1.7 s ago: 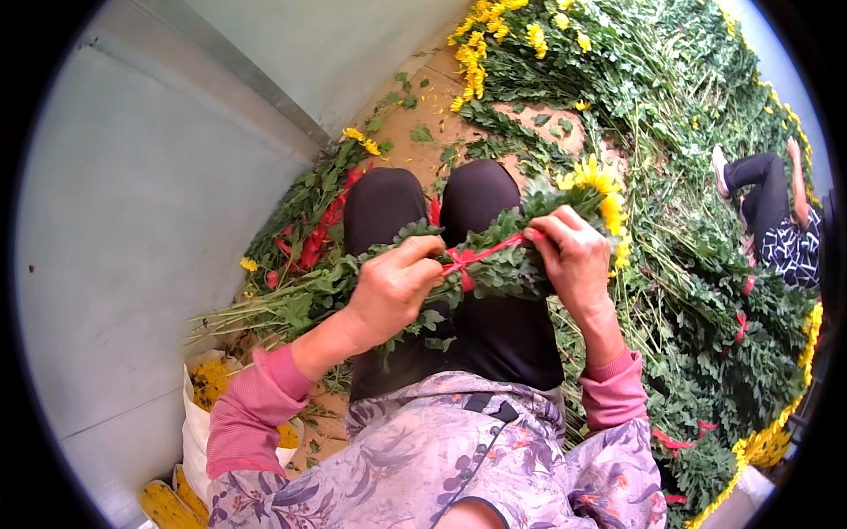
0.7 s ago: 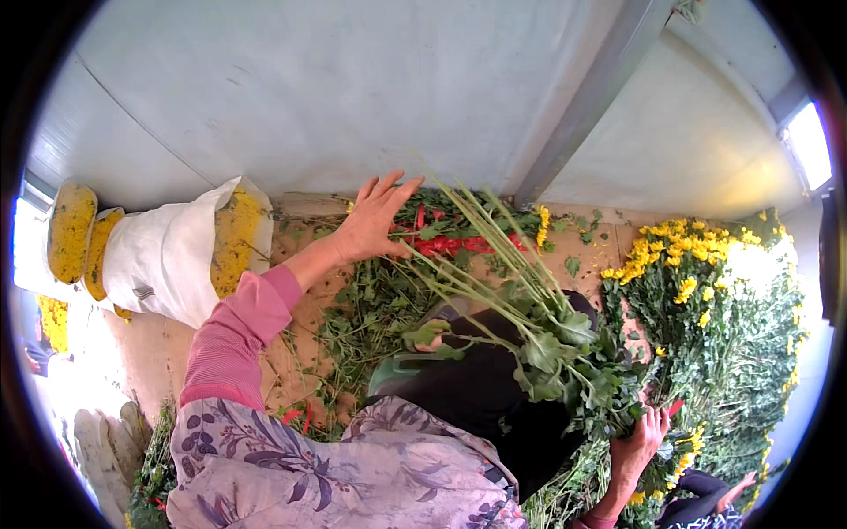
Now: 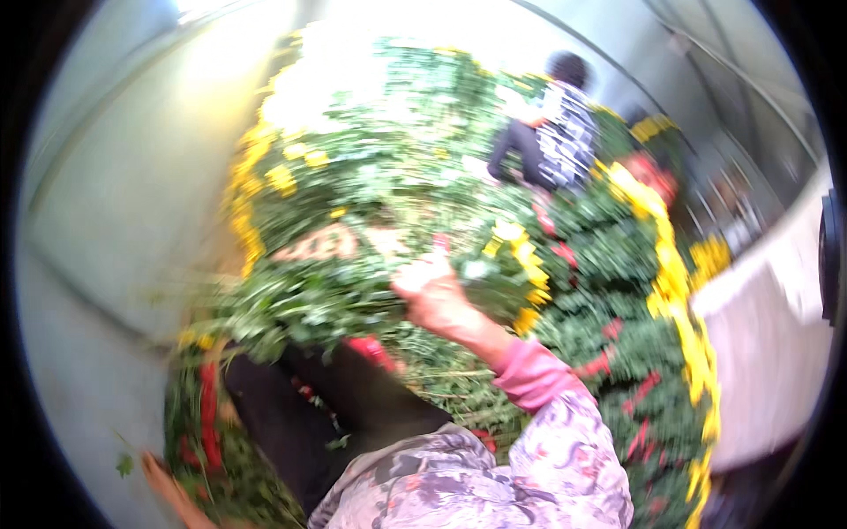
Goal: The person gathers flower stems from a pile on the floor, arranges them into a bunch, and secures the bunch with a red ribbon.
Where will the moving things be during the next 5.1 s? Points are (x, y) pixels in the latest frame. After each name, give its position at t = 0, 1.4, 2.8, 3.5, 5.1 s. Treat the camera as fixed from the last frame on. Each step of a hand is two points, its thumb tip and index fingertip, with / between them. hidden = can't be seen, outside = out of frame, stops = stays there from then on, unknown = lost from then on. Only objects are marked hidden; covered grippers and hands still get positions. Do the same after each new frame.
yellow chrysanthemum bunch tied with red ribbon: (390, 291) (582, 376) hidden hidden hidden
bunch of yellow chrysanthemum stems: hidden hidden (259, 303) (276, 305) (280, 294)
left hand: (175, 407)/(165, 400) (278, 466)/(276, 464) (259, 304)/(268, 302) (279, 301)/(285, 302) (252, 288)/(255, 293)
right hand: (412, 299)/(405, 285) (433, 382)/(430, 369) (352, 302)/(340, 292) (311, 313)/(306, 305) (348, 311)/(343, 312)

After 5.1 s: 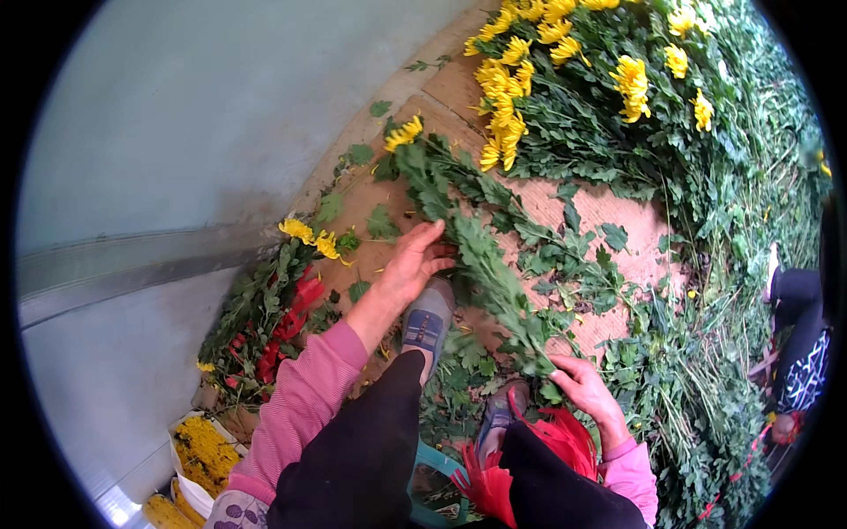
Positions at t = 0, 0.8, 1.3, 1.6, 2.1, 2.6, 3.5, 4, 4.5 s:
bunch of yellow chrysanthemum stems: (483, 264) (468, 268) (477, 277) (479, 275) (478, 276) (486, 298) (493, 296) (481, 281) (481, 278)
handful of loose yellow chrysanthemum stems: (701, 145) (701, 145) (701, 145) (704, 128) (694, 155) (611, 160) (554, 229) (577, 199) (566, 201)
left hand: (440, 222)/(442, 225) (451, 251)/(460, 252) (449, 269)/(455, 266) (450, 272)/(452, 268) (452, 270)/(452, 268) (447, 268)/(449, 260) (455, 261)/(460, 258) (463, 261)/(468, 258) (474, 278)/(477, 255)
right hand: (553, 375)/(546, 360) (550, 297)/(555, 281) (686, 212)/(719, 173) (688, 145)/(712, 88) (692, 155)/(687, 125) (598, 213)/(592, 200) (595, 280)/(612, 224) (607, 270)/(638, 221) (601, 298)/(606, 280)

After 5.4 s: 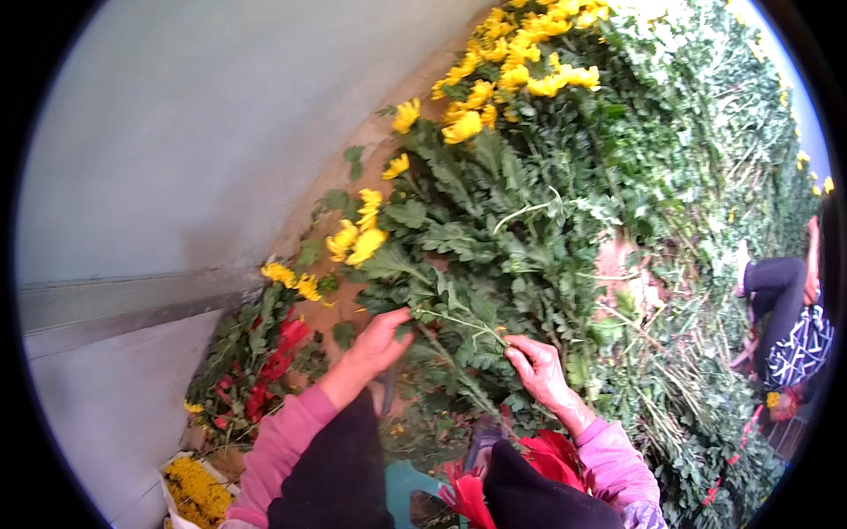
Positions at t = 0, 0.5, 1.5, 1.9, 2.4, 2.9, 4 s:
bunch of yellow chrysanthemum stems: (430, 311) (423, 320) (391, 311) (386, 323) (394, 311) (396, 301) (411, 301)
left hand: (409, 308)/(421, 304) (432, 319)/(445, 309) (397, 309)/(404, 312) (401, 316)/(408, 316) (396, 302)/(407, 301) (398, 294)/(416, 294) (416, 307)/(432, 304)
right hand: (508, 352)/(507, 339) (480, 353)/(477, 339) (445, 371)/(455, 336) (474, 337)/(477, 315) (506, 271)/(501, 241) (551, 239)/(544, 223) (581, 236)/(590, 224)

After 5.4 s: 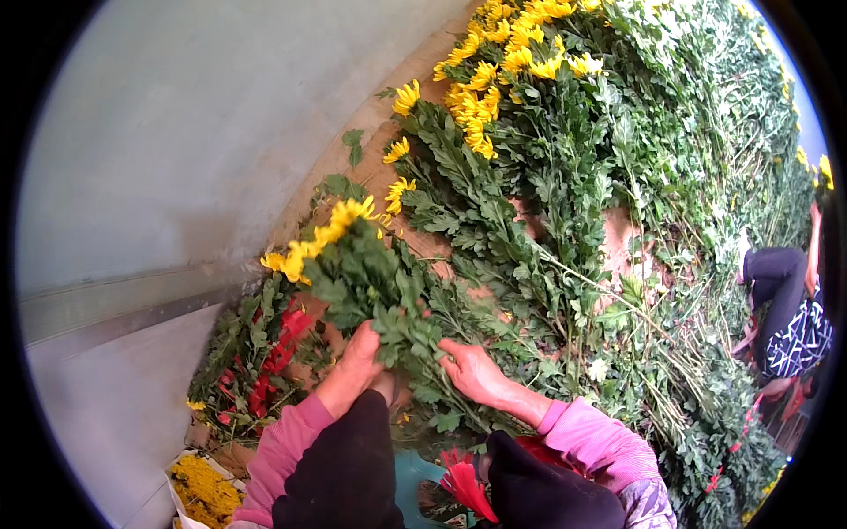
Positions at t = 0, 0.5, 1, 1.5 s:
bunch of yellow chrysanthemum stems: (394, 320) (375, 311) (432, 285) (409, 294)
left hand: (392, 315)/(407, 307) (378, 309)/(389, 305) (419, 284)/(436, 276) (394, 278)/(403, 271)
right hand: (440, 360)/(438, 344) (487, 306)/(492, 293) (484, 346)/(474, 318) (492, 362)/(488, 344)

